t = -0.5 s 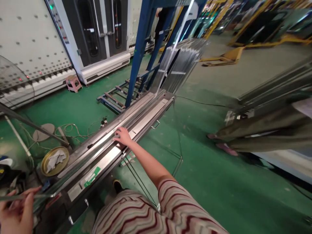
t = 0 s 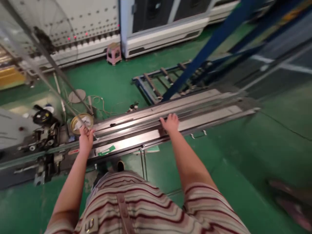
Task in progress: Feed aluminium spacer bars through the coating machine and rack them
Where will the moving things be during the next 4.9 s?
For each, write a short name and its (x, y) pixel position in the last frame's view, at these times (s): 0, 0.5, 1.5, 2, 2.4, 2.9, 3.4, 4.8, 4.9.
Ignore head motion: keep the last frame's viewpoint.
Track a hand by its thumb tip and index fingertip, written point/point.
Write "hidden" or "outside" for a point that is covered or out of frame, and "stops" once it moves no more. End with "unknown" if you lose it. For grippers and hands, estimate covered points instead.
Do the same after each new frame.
rectangular aluminium spacer frame: (134, 129) (98, 134) (27, 159) (61, 147) (21, 163) outside outside (77, 157) (91, 151)
left hand: (92, 132)/(86, 125) (62, 138)/(58, 134) unknown
right hand: (161, 118)/(169, 115) (135, 126)/(141, 125) (65, 155)/(69, 147) (106, 124)/(113, 124) (78, 136)/(77, 139) (38, 155)/(38, 157) outside/(1, 173) unknown

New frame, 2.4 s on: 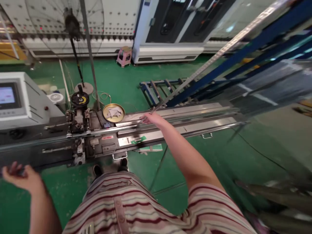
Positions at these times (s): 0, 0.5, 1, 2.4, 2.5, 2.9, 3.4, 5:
rectangular aluminium spacer frame: (97, 132) (51, 145) outside (208, 116) (206, 118) (197, 118) (144, 126) hidden
right hand: (143, 115)/(141, 119) (100, 129)/(98, 132) (50, 141)/(51, 144) unknown

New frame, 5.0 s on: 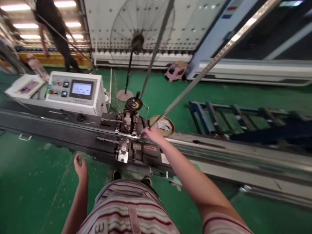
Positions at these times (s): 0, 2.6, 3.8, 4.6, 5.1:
rectangular aluminium spacer frame: hidden (263, 158) (154, 137) (124, 138) (108, 138)
left hand: (84, 158)/(79, 153) (213, 137)/(211, 122) (84, 116)/(79, 107) (104, 158)/(99, 156) (94, 168)/(93, 166)

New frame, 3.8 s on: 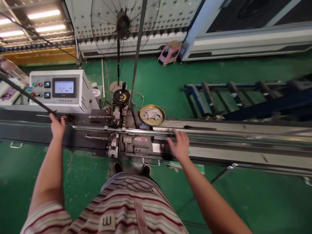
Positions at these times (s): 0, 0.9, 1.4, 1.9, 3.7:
rectangular aluminium spacer frame: (136, 131) (107, 136) (91, 139) (58, 138) (247, 135)
left hand: (64, 119)/(56, 112) (89, 159)/(85, 157) (81, 169)/(81, 167) (66, 172)/(64, 172) (189, 120)/(178, 108)

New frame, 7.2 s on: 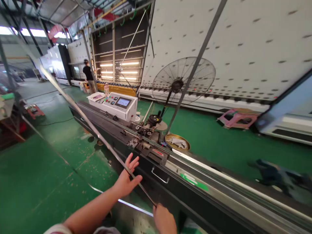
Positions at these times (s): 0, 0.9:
rectangular aluminium spacer frame: (100, 136) (100, 170)
left hand: (140, 176)/(132, 154) (76, 157)/(76, 148)
right hand: (154, 206)/(153, 209) (162, 197)/(158, 188)

